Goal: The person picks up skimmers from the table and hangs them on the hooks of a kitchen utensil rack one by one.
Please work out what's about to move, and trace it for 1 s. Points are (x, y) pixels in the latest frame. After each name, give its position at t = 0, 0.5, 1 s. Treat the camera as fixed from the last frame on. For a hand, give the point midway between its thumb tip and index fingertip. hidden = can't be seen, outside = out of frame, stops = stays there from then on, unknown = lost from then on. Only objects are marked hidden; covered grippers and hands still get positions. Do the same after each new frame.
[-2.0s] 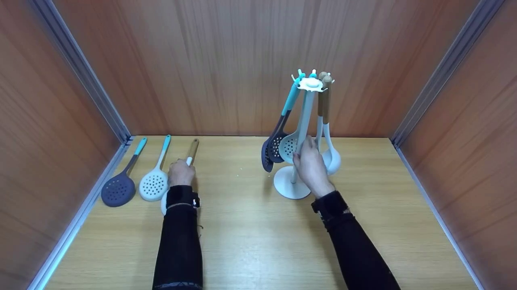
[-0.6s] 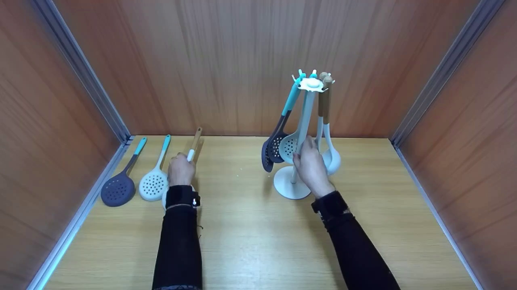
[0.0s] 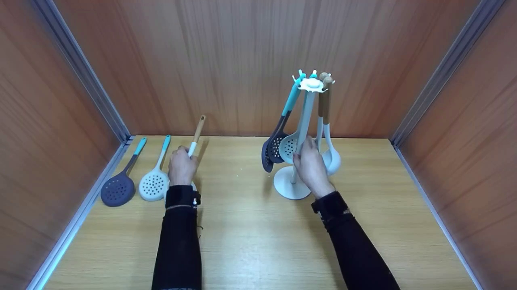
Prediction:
white skimmer with wooden handle: (190, 157) (192, 151) (195, 145)
left hand: (187, 154) (189, 149) (191, 144)

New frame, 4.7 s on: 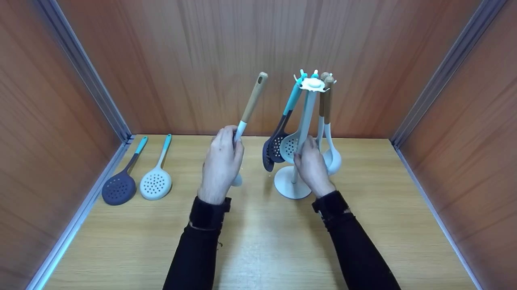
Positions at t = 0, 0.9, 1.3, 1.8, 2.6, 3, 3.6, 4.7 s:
white skimmer with wooden handle: (238, 135) (254, 138) (259, 138) (264, 138) (268, 139) (269, 139) (270, 140) (274, 140)
left hand: (235, 136) (250, 139) (256, 140) (260, 140) (264, 140) (265, 141) (266, 142) (270, 144)

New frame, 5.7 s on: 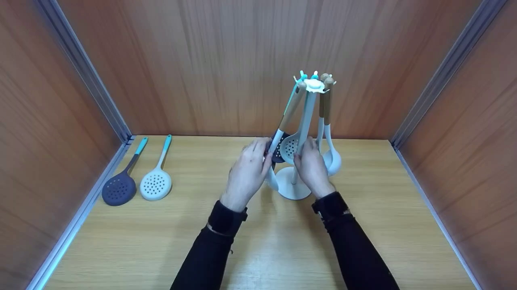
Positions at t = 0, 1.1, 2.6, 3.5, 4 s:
left hand: (268, 147) (237, 142) (196, 146) (176, 155) (171, 158)

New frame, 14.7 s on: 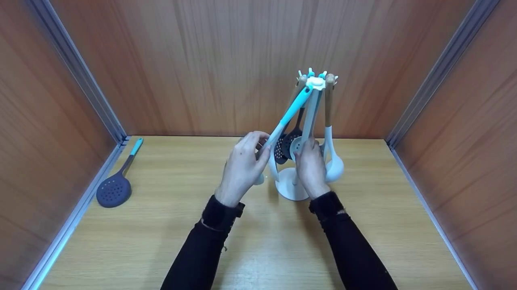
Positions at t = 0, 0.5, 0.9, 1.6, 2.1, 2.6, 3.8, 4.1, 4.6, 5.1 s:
pale skimmer with turquoise handle: (273, 137) (277, 136) (280, 137) (286, 139) stops
left hand: (266, 143) (269, 144) (272, 146) (278, 153) (280, 157) (277, 158) (236, 154) (223, 154) (197, 152) (173, 155)
right hand: (298, 146) (298, 146) (298, 144) (296, 147) (299, 149) (296, 155) (285, 172) (284, 176) (279, 182) (270, 189)

